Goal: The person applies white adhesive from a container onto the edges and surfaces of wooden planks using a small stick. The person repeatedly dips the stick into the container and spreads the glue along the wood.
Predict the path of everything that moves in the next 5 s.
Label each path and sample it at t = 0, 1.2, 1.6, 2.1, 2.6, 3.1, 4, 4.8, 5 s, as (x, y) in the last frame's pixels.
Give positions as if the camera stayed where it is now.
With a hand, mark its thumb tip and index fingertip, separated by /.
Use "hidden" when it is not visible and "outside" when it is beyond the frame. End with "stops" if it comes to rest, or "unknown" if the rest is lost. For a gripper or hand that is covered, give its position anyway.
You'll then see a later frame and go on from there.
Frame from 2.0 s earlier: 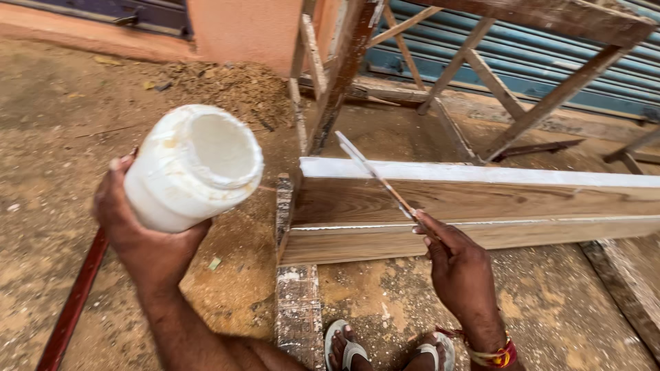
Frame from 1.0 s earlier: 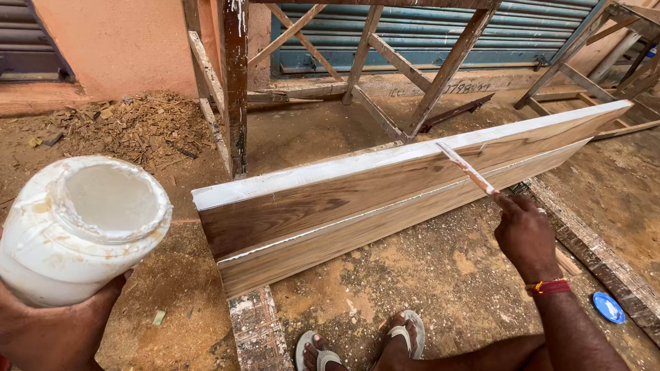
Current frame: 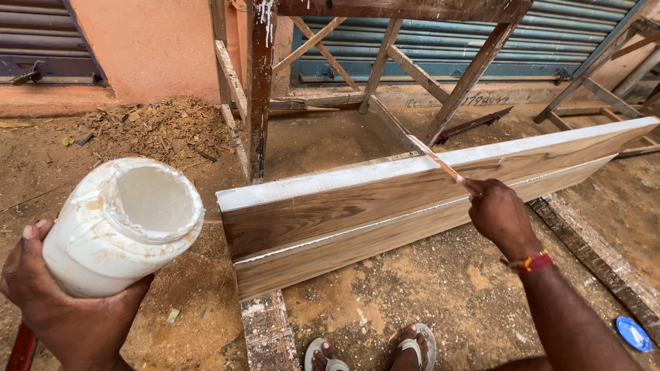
white plastic glue jar: (122, 227) (113, 228) (137, 229) (355, 250) (469, 287) (498, 293) outside hidden hidden
thin wooden glue stick: (440, 164) (440, 174) (532, 163) (593, 198) (554, 297) (513, 313) outside hidden hidden
left hand: (157, 263)/(38, 234) (157, 264)/(40, 229) (208, 269)/(108, 220) (344, 290)/(320, 198) (457, 307)/(445, 263) (485, 284)/(463, 244) outside unknown
right hand: (471, 200)/(465, 183) (490, 204)/(480, 195) (565, 206)/(562, 194) (625, 242)/(645, 235) (586, 300)/(590, 283) (540, 325)/(541, 313) outside unknown

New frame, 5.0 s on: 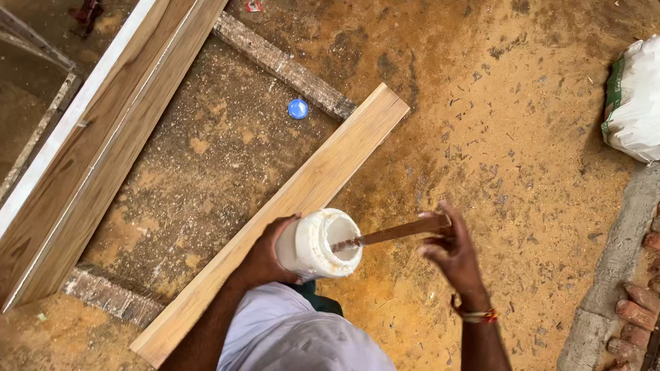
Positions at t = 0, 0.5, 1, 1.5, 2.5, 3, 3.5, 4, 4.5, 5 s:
white plastic glue jar: (320, 245) (400, 186) (393, 155) (395, 151) (362, 166) (328, 170) (341, 155) (407, 148) (414, 138) (417, 133)
thin wooden glue stick: (392, 233) (466, 158) (441, 104) (418, 115) (374, 137) (351, 191) (377, 157) (441, 139) (437, 138) hidden
left hand: (301, 282)/(296, 214) (387, 218)/(373, 165) (386, 177)/(362, 139) (336, 205)/(331, 207) (327, 198)/(329, 210) (317, 162)/(320, 165) (336, 153)/(315, 163) (401, 144)/(393, 150) (408, 134)/(403, 135) (412, 130)/(410, 128)
right hand: (420, 246)/(439, 204) (403, 211)/(429, 155) (406, 169)/(404, 122) (396, 156)/(397, 123) (359, 169)/(360, 144) (354, 160)/(348, 146) (384, 158)/(380, 154) (456, 140)/(447, 137) (446, 142)/(442, 141) (449, 143)/(450, 141)

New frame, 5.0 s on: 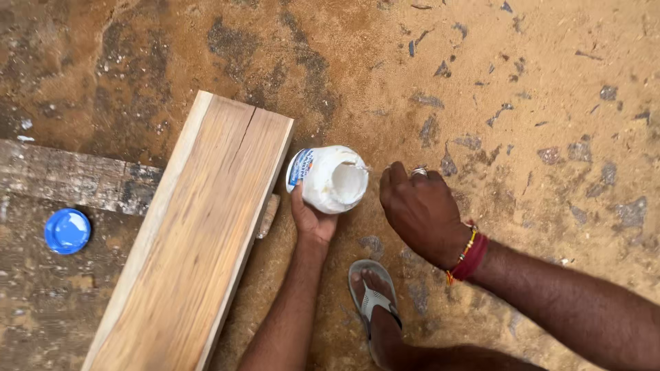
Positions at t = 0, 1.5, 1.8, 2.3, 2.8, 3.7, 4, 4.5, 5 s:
white plastic glue jar: (328, 178) (301, 267) (307, 280) stops
thin wooden glue stick: hidden (351, 170) (314, 142) (313, 148) (300, 139) (289, 164) (297, 148) (310, 143) (308, 126)
left hand: (303, 184)/(313, 171) (266, 264)/(299, 259) (269, 275)/(299, 281) (252, 341)/(240, 316) (200, 322)/(186, 295) (198, 329)/(188, 298) (197, 331)/(187, 300) stops
right hand: (399, 200)/(400, 190) (422, 197)/(414, 189) (363, 169)/(361, 157) (363, 178)/(356, 169) (367, 161)/(343, 150) (358, 174)/(334, 168) (365, 164)/(345, 160) (366, 168)/(354, 165) (369, 156)/(352, 145)

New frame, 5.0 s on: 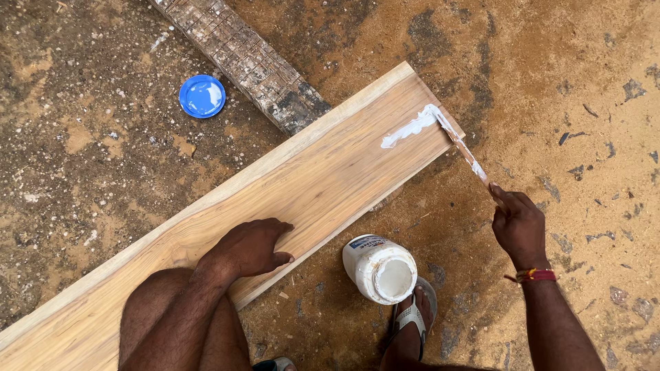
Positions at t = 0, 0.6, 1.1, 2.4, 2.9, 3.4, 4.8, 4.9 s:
thin wooden glue stick: (463, 148) (476, 148) (450, 156) (461, 155) (425, 169) (350, 134) (341, 120) (342, 118)
left hand: (290, 260)/(287, 227) (288, 259)/(284, 226) (288, 264)/(287, 231) (299, 265)/(300, 234) (331, 256)/(326, 246) (349, 230)/(349, 226) (321, 219)/(323, 217) (320, 216)/(320, 216)
right hand: (501, 206)/(493, 188) (522, 207)/(509, 187) (472, 212)/(472, 199) (484, 210)/(484, 197) (447, 225)/(438, 209) (399, 181)/(388, 174) (446, 114)/(446, 108) (448, 116)/(449, 115)

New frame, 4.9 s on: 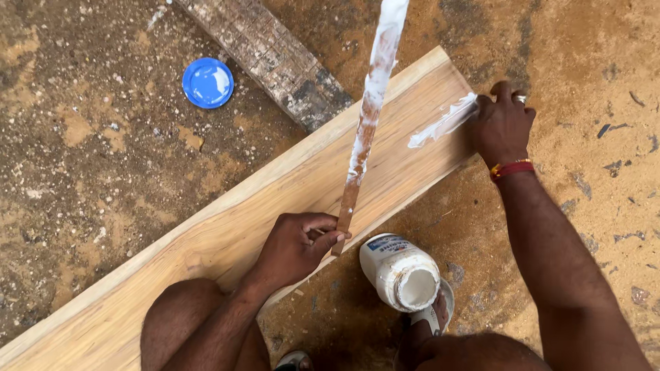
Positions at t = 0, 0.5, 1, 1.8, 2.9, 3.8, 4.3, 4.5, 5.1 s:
thin wooden glue stick: (367, 124) (370, 125) (371, 128) (366, 128) (389, 115) (348, 96) (357, 101) (367, 103) (391, 106)
left hand: (343, 235)/(343, 232) (343, 236)/(339, 240) (344, 234)/(339, 240) (343, 230)/(343, 229) (368, 213)/(366, 211) (363, 179)/(365, 173) (367, 178)/(368, 171) stops
right hand: (479, 110)/(479, 107) (477, 125)/(480, 112) (467, 111)/(474, 96) (447, 134)/(450, 125) (464, 133)/(450, 113) (479, 133)/(468, 106) (488, 125)/(480, 102) (509, 89)/(509, 33) (469, 47)/outside

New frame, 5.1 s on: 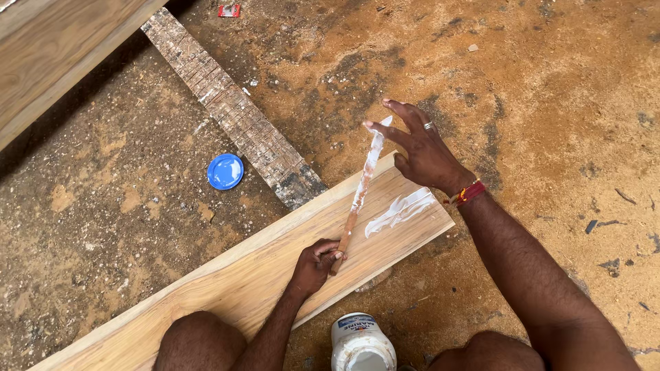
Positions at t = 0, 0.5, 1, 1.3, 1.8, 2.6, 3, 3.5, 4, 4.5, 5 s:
thin wooden glue stick: (361, 194) (367, 196) (354, 196) (353, 198) (350, 197) (353, 194) (353, 193) (340, 209) (355, 184) (365, 195) (366, 244)
left hand: (337, 251)/(342, 247) (334, 252)/(337, 244) (330, 250)/(334, 244) (329, 253)/(333, 247) (328, 253)/(332, 246) (330, 251)/(334, 242) (331, 252)/(335, 245) (324, 258)/(326, 250) (336, 248)/(337, 236) (334, 253)/(338, 244) (316, 295)/(326, 291)
right hand: (401, 156)/(370, 125) (476, 187)/(464, 153) (430, 182)/(432, 184) (423, 223)/(436, 216) (421, 224)/(435, 207) (457, 200)/(433, 199) (436, 214)/(442, 199) (445, 220)/(445, 202) (445, 202)/(456, 180) (412, 237)/(444, 216) (445, 299)/(444, 298)

